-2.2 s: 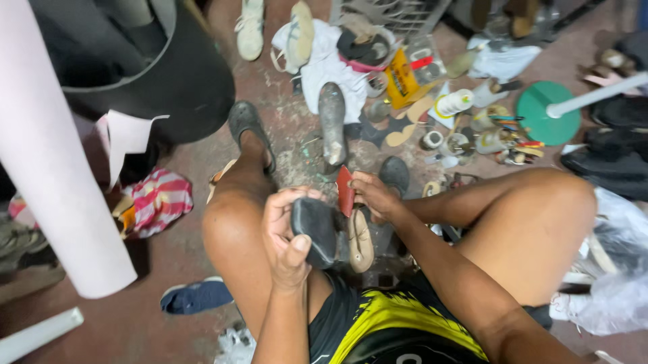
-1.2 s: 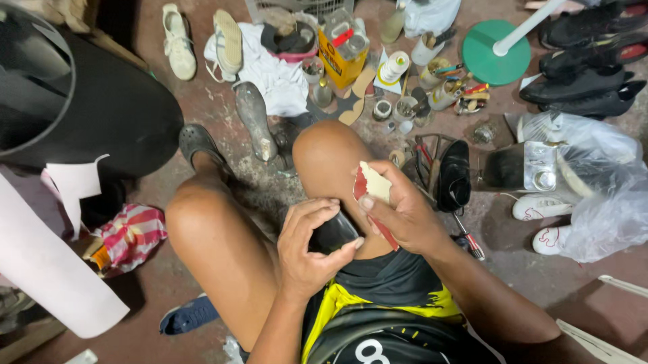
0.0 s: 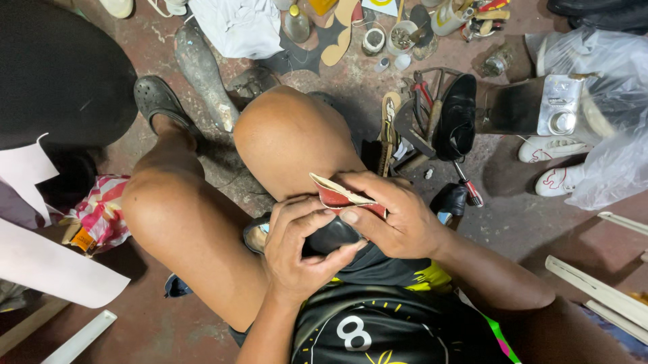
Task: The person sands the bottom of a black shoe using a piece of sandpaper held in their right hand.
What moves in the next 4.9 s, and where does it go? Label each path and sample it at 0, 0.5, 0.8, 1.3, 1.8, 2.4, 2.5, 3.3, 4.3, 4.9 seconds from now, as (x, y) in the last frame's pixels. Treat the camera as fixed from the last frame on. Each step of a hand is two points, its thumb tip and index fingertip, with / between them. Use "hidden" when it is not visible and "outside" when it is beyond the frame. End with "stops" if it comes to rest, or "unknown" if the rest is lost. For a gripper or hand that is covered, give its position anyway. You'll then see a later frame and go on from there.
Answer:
folded red sandpaper: (346, 197) (356, 203) (353, 206) (339, 190) (352, 203) (342, 165) (348, 186) (336, 186) (354, 198) (350, 197)
right hand: (350, 214)/(336, 183) (350, 214)/(337, 181) (347, 213)/(337, 182) (344, 216)/(333, 185) (343, 211)/(332, 181) (343, 192)/(333, 165) (349, 207)/(338, 183) (341, 213)/(331, 189) (360, 217)/(349, 190) (344, 211)/(337, 179)

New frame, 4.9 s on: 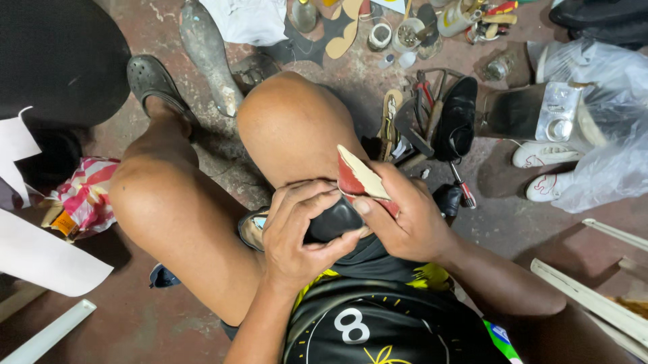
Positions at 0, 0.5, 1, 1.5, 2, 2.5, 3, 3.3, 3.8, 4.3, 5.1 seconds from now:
black leather shoe: (321, 224) (322, 226) (322, 226) (321, 228) (320, 227) (321, 227) (325, 222) (323, 224) (323, 225) (328, 230) (334, 229)
folded red sandpaper: (361, 182) (350, 174) (346, 171) (352, 180) (335, 170) (354, 162) (362, 182) (356, 178) (348, 173) (348, 182) (342, 170)
right hand: (355, 196)/(348, 163) (350, 194)/(344, 161) (346, 192)/(337, 160) (343, 190)/(333, 158) (339, 192)/(328, 164) (354, 184)/(344, 159) (361, 205)/(354, 173) (354, 200)/(349, 164) (355, 198)/(348, 187) (350, 201)/(339, 180) (345, 193)/(339, 175)

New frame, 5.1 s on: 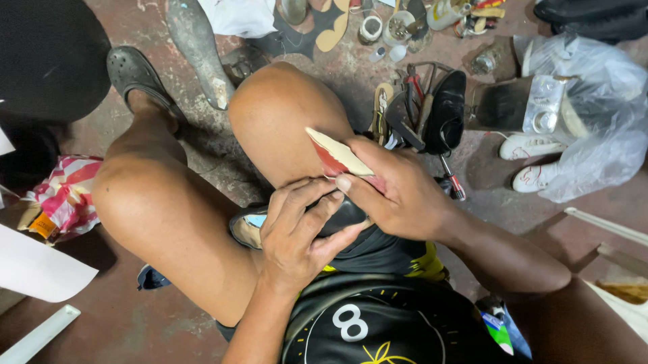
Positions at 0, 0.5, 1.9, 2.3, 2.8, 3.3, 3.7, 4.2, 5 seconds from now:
folded red sandpaper: (340, 159) (339, 159) (348, 164) (349, 159) (341, 155) (329, 148) (338, 157) stops
right hand: (343, 183)/(337, 164) (346, 185)/(338, 168) (348, 178)/(338, 153) (350, 178)/(341, 147) (340, 172)/(332, 144) (331, 171)/(325, 143) (347, 182)/(346, 170) (340, 178)/(328, 153) (344, 183)/(330, 143)

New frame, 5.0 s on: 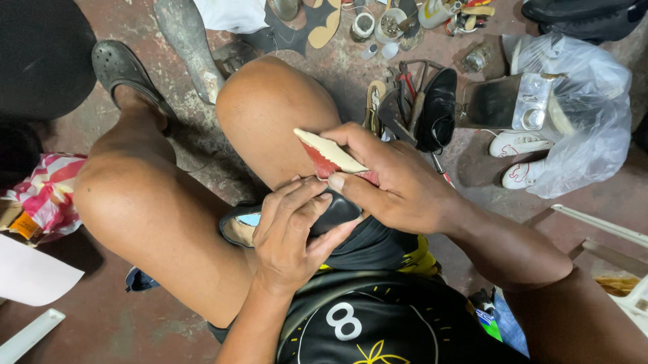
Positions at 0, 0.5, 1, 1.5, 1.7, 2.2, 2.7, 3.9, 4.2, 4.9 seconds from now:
folded red sandpaper: (330, 157) (331, 159) (326, 155) (332, 143) (326, 147) (342, 151) (344, 154) (367, 137) (365, 140) (356, 177)
left hand: (354, 218)/(323, 197) (356, 220)/(326, 198) (354, 220)/(327, 198) (355, 219)/(327, 200) (357, 220)/(328, 199) (358, 217)/(327, 193) (359, 215)/(328, 188) (365, 222)/(342, 194) (363, 223)/(344, 189) (366, 226)/(335, 193)
right hand: (341, 180)/(325, 140) (332, 176)/(319, 137) (329, 175)/(313, 134) (336, 163)/(322, 124) (332, 171)/(320, 128) (344, 175)/(340, 130) (348, 178)/(351, 135) (373, 158)/(357, 130) (371, 161)/(356, 136) (361, 198)/(349, 163)

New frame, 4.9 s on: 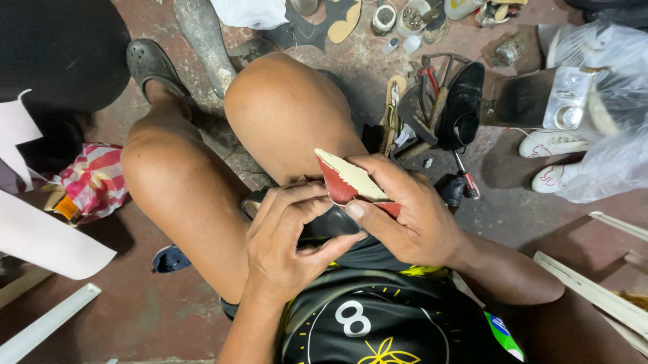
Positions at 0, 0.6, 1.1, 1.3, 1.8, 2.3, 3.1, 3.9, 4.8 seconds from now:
folded red sandpaper: (350, 182) (351, 176) (340, 163) (353, 175) (334, 156) (346, 183) (331, 170) (348, 149) (351, 175)
right hand: (354, 204)/(343, 167) (345, 191)/(335, 150) (347, 191)/(339, 151) (347, 190)/(342, 149) (340, 175)/(331, 138) (348, 202)/(333, 169) (336, 192)/(321, 155) (348, 177)/(336, 139) (343, 189)/(336, 151)

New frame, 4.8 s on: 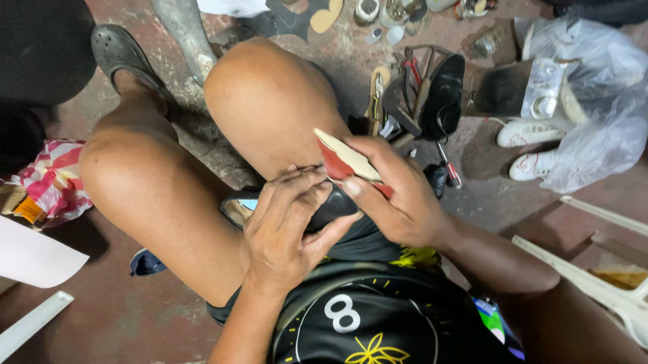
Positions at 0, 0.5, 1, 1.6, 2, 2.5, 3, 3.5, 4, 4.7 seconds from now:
black leather shoe: (322, 209) (330, 211) (321, 210) (311, 205) (275, 193) (268, 192) (267, 192) (266, 191) stops
folded red sandpaper: (347, 163) (347, 122) (356, 140) (361, 169) (365, 157) (338, 173) (337, 174) (329, 171) (339, 179) (340, 177)
left hand: (354, 216)/(324, 189) (356, 218)/(333, 185) (357, 220)/(322, 182) (359, 213)/(319, 177) (351, 216)/(315, 174) (346, 214)/(311, 172) (342, 213)/(310, 174) (344, 211)/(314, 173) (344, 208)/(310, 179) (343, 206)/(309, 173)
right hand: (339, 178)/(331, 139) (353, 141)/(340, 115) (364, 162)/(348, 137) (365, 200)/(360, 151) (367, 185)/(361, 149) (347, 190)/(331, 156) (341, 190)/(328, 155) (337, 185)/(325, 155) stops

